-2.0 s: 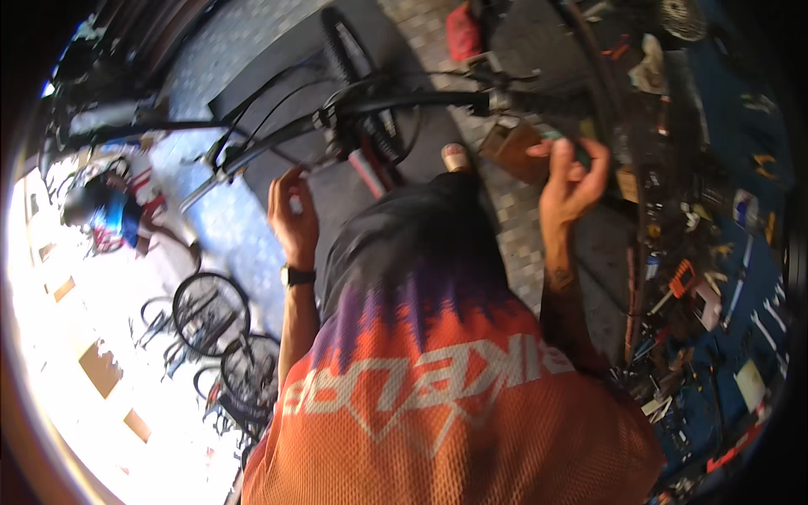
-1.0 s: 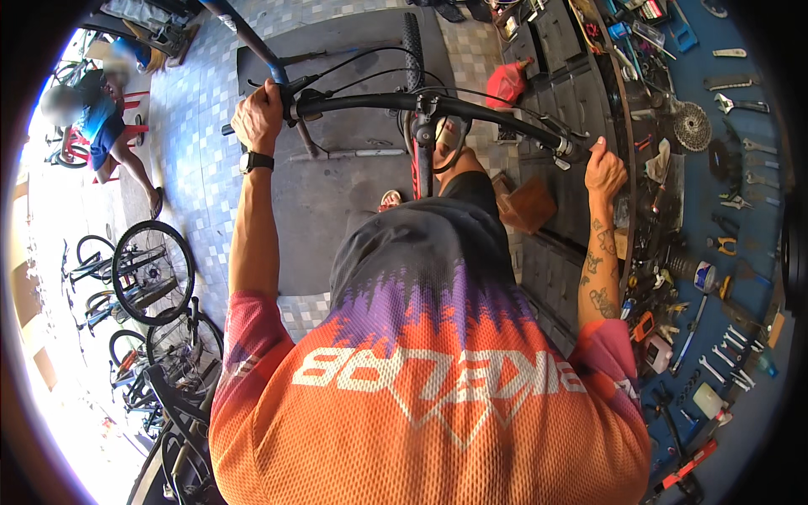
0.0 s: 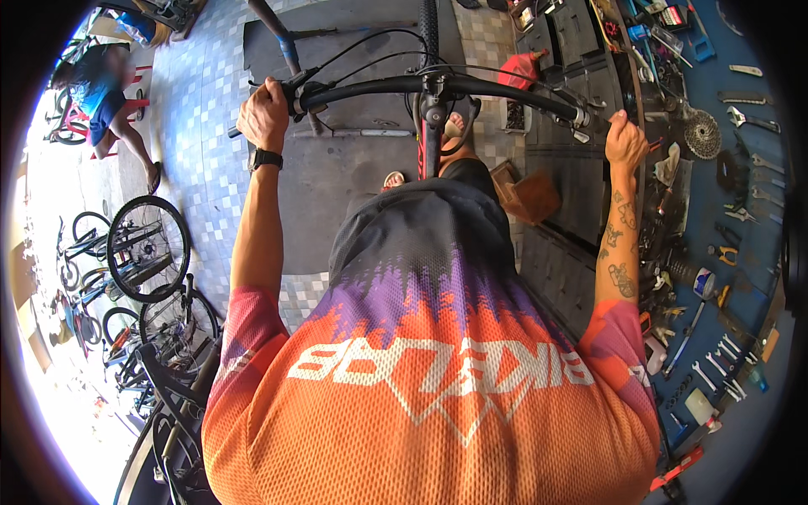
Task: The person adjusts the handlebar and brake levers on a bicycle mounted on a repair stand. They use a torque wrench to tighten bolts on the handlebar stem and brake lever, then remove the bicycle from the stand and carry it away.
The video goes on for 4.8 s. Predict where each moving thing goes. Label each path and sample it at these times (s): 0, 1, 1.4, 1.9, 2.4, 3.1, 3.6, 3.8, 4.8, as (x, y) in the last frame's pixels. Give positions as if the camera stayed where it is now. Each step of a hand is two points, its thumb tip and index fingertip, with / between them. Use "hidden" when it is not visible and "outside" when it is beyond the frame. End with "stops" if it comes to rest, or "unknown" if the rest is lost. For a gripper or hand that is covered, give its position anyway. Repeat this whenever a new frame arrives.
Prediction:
black and red Giant mountain bike: (433, 109) (470, 92) (471, 87) (476, 97) (477, 98) (457, 95) (457, 92) (456, 92) (465, 96)
brown cable lock: (465, 134) (465, 134) (465, 134) (465, 134) (465, 134) (465, 134) (506, 104) (501, 103) (482, 124)
left hand: (272, 78)/(273, 95) (307, 46)/(298, 64) (307, 43)/(299, 61) (306, 43)/(299, 58) (309, 34)/(298, 49) (298, 47)/(293, 62) stops
right hand: (617, 108)/(615, 123) (626, 95)/(623, 109) (622, 92)/(621, 107) (651, 78)/(652, 95) (646, 89)/(645, 106) (525, 129)/(535, 130) (466, 145)/(476, 146) (463, 148)/(469, 147) (627, 97)/(624, 99)

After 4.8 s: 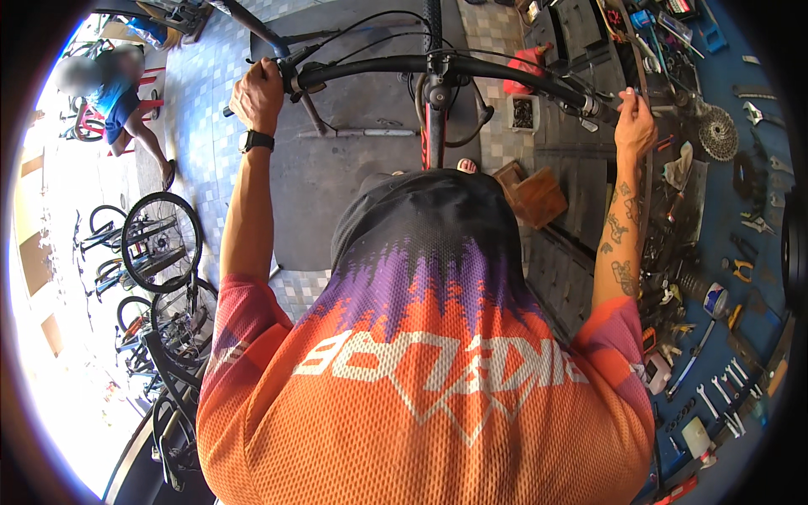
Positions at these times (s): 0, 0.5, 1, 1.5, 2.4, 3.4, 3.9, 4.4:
black and red Giant mountain bike: (437, 93) (439, 93) (436, 114) (436, 100) (472, 90) (427, 81) (503, 12) (416, 229)
left hand: (267, 59)/(268, 73) (268, 57)/(268, 71) (261, 96)/(265, 112) (258, 103)/(264, 121) (270, 99)/(273, 121) (235, 109)/(239, 127) (353, 35)/(347, 42) (408, 70)/(406, 76)
right hand: (625, 87)/(624, 90) (626, 91)/(620, 97) (636, 135)/(623, 141) (646, 144)/(630, 151) (655, 147)/(638, 156) (627, 127)/(615, 140) (506, 2)/outside (550, 34)/(542, 21)

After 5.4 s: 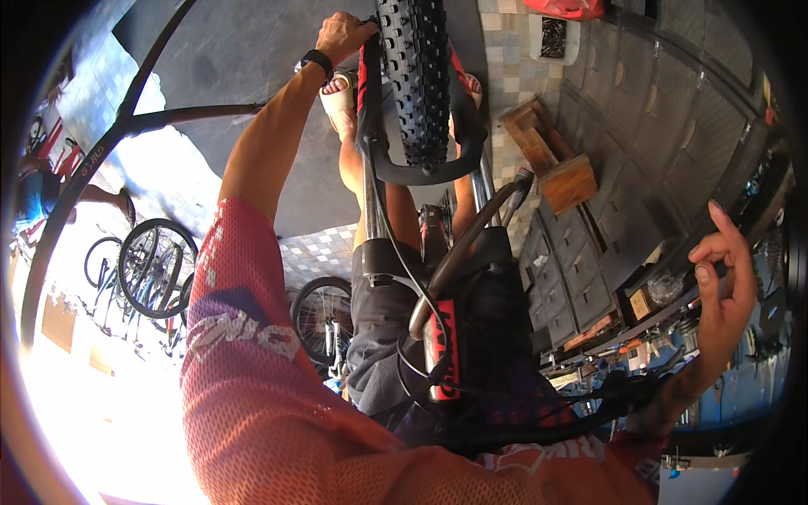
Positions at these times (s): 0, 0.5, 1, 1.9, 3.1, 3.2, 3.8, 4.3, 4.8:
black and red Giant mountain bike: (439, 322) (444, 323) (446, 322) (439, 333) (415, 324) (401, 224) (440, 339) (419, 332) (415, 332)
left hand: (370, 35)/(359, 28) (371, 33)/(363, 36) (370, 29)/(365, 38) (338, 33)/(345, 30) (355, 18)/(344, 5) (357, 18)/(344, 5) (355, 13)/(358, 2) (348, 22)/(354, 17) (337, 12)/(347, 13)
right hand: (700, 263)/(712, 207) (712, 258)/(722, 207) (723, 257)/(734, 206) (739, 252)/(744, 203) (467, 325)/(497, 297) (407, 353)/(441, 318) (503, 340)/(561, 298) (647, 417)/(664, 369) (637, 443)/(658, 395)

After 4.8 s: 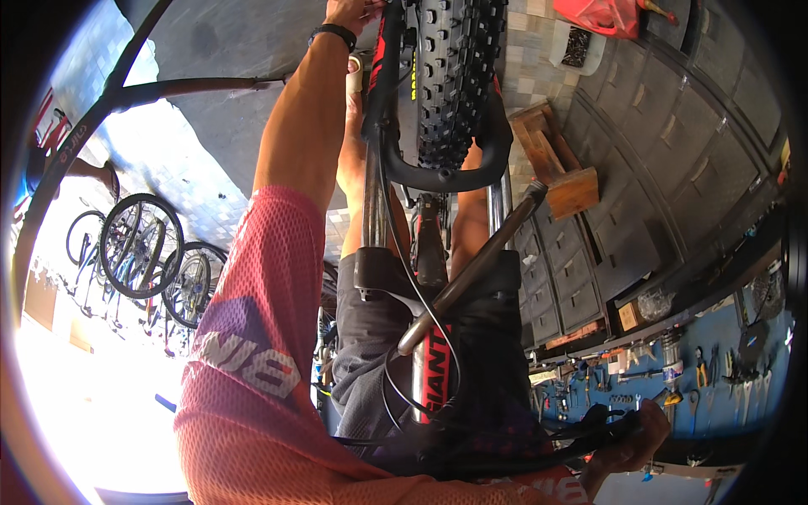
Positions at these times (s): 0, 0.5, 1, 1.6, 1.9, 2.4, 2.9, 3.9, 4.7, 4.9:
black and red Giant mountain bike: (436, 347) (470, 344) (468, 345) (471, 344) (466, 337) (452, 339) (452, 342) (450, 341) (427, 318) (444, 321)
left hand: outside outside outside outside outside/(380, 5) (351, 0)/outside (365, 5)/outside (353, 8)/(344, 3) (341, 11)/(329, 15) (263, 1)/outside
right hand: (629, 453)/(648, 411) (655, 433)/(657, 402) (656, 424)/(654, 402) (675, 421)/(669, 400) (670, 431)/(665, 407) (652, 450)/(655, 418) (646, 460)/(653, 424) (649, 453)/(659, 430) (640, 456)/(649, 420) (673, 410)/(670, 389)

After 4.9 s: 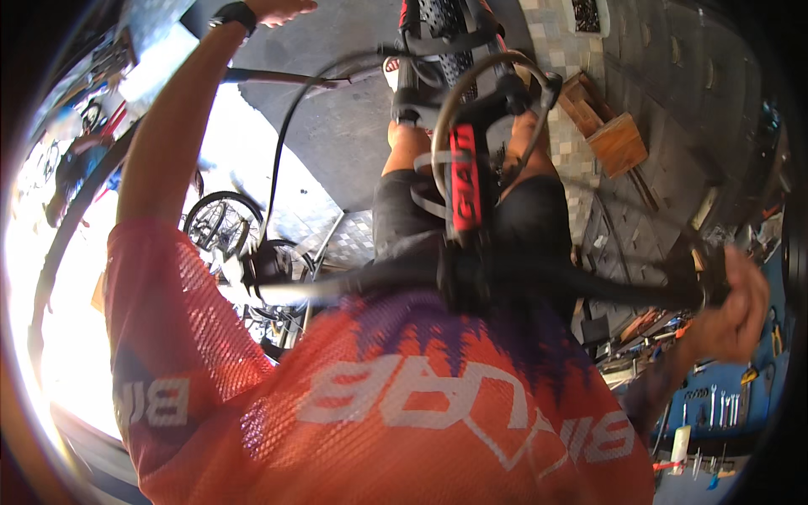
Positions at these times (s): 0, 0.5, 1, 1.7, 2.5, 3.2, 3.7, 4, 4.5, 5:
black and red Giant mountain bike: (465, 189) (494, 199) (470, 243) (495, 250) (496, 224) (489, 287) (488, 105) (492, 167) (495, 174) (496, 187)
brown cable lock: (465, 82) (465, 82) (465, 82) (465, 82) (465, 82) (465, 82) (540, 110) (529, 91) (532, 98) (560, 127)
left hand: (315, 6)/(303, 2) (137, 161)/(135, 127) (206, 199)/(212, 180) (223, 211)/(225, 192) (150, 270)/(178, 254) (226, 223)/(226, 210) (403, 237)/(406, 232) (445, 225)/(447, 220) (449, 202)/(449, 190) (448, 200)/(454, 183)
right hand: (746, 282)/(735, 264) (759, 192)/(756, 174) (755, 176)/(748, 158) (769, 181)/(759, 162) (750, 197)/(748, 172) (741, 245)/(747, 234) (523, 65)/(519, 35) (544, 97)/(539, 84) (553, 105)/(542, 92) (556, 138)/(564, 122)

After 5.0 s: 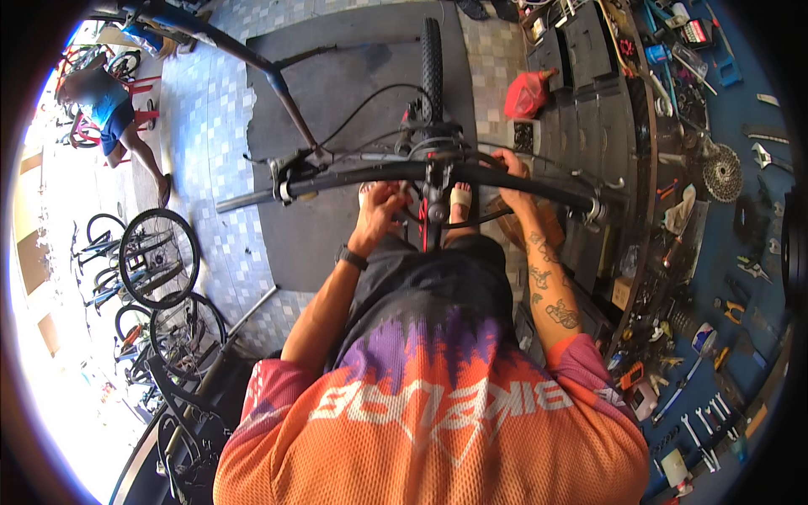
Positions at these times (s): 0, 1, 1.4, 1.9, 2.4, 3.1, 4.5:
black and red Giant mountain bike: (437, 196) (433, 135) (437, 131) (437, 137) (438, 150) (442, 167) (530, 186)
brown cable lock: (486, 162) (489, 151) (490, 149) (491, 152) (493, 159) (495, 165) (405, 171)
left hand: (399, 198)/(405, 191) (396, 117)/(400, 124) (396, 119)/(395, 127) (373, 125)/(363, 129) (346, 101)/(332, 107) (339, 105)/(329, 112) (365, 160)/(368, 155)
right hand: (483, 164)/(489, 158) (481, 180)/(481, 179) (482, 180)/(483, 177) (484, 182)/(485, 180) (484, 184)/(485, 182) (486, 186)/(487, 184) (585, 214)/(590, 208)

